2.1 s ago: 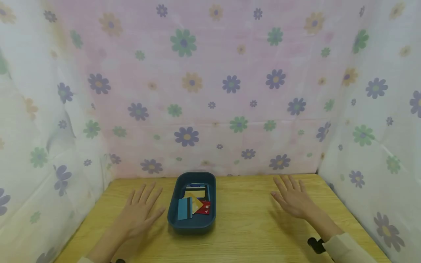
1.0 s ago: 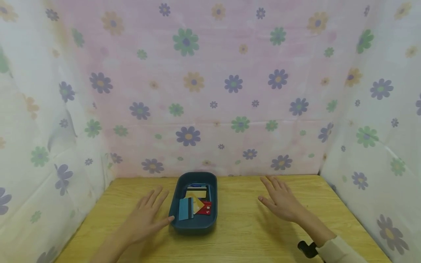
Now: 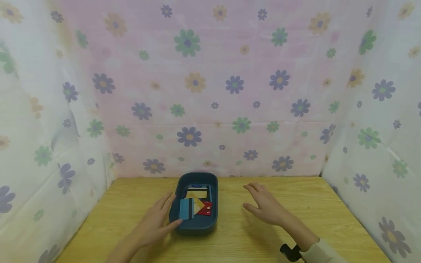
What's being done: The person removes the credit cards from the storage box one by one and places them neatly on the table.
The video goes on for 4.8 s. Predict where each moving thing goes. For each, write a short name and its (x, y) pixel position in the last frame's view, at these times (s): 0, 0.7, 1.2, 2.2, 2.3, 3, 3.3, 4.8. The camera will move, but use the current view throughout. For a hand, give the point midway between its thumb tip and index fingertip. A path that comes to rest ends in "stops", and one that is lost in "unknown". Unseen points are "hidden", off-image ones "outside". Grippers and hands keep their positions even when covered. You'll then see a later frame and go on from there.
right hand: (238, 194) (226, 197) (221, 196) (207, 196) (206, 197) (196, 199) (190, 200) (184, 206)

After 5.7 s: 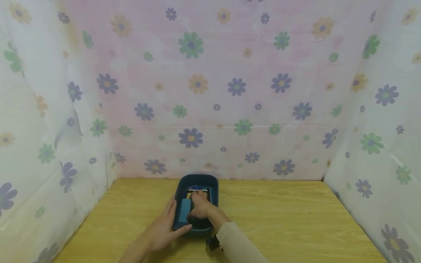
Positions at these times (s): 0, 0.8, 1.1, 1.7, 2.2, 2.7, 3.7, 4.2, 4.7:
light blue card with black stripe: (186, 210) (186, 210) (186, 211) (189, 212) (192, 211) (197, 206) (213, 199) (219, 199) (226, 196)
right hand: (183, 208) (184, 201) (183, 202) (188, 202) (189, 202) (196, 198) (214, 192) (219, 194) (226, 191)

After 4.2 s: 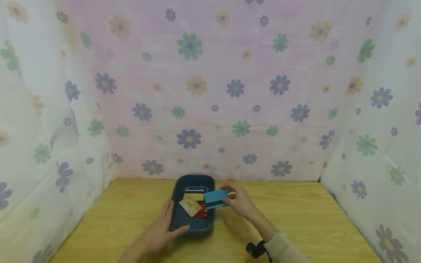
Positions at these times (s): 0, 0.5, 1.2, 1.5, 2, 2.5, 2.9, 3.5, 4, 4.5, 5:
light blue card with black stripe: (216, 199) (224, 196) (231, 191) (233, 191) (230, 191) (227, 191) stops
right hand: (217, 194) (224, 192) (232, 188) (233, 188) (231, 188) (227, 189) (227, 189) (226, 189) (227, 189) stops

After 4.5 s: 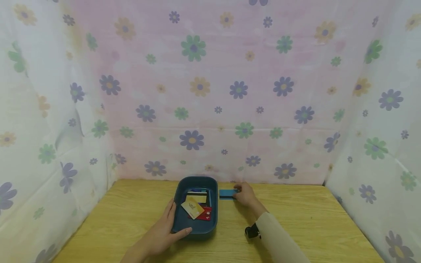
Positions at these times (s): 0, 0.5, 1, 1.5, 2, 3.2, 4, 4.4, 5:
right hand: (229, 191) (233, 191) (233, 194) (229, 197) (221, 201) (196, 206) (187, 205) (187, 210) (189, 211)

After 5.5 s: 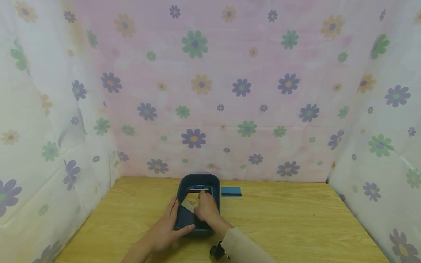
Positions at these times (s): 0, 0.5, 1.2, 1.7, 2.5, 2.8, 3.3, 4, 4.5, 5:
gold VIP card: (191, 202) (192, 202) (190, 204) (190, 204) (190, 204) (189, 204) (189, 201) (198, 201) (209, 197) (221, 195)
right hand: (193, 203) (194, 199) (194, 201) (194, 200) (193, 200) (192, 198) (191, 197) (200, 195) (211, 191) (224, 188)

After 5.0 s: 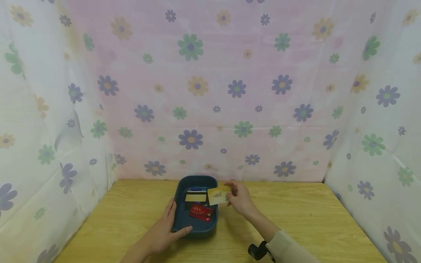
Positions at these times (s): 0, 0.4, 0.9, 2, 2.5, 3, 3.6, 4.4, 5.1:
gold VIP card: (218, 196) (226, 196) (236, 197) (253, 194) stops
right hand: (221, 189) (228, 190) (239, 190) (256, 191) (254, 190) (253, 190) (252, 191) (253, 191) (245, 191)

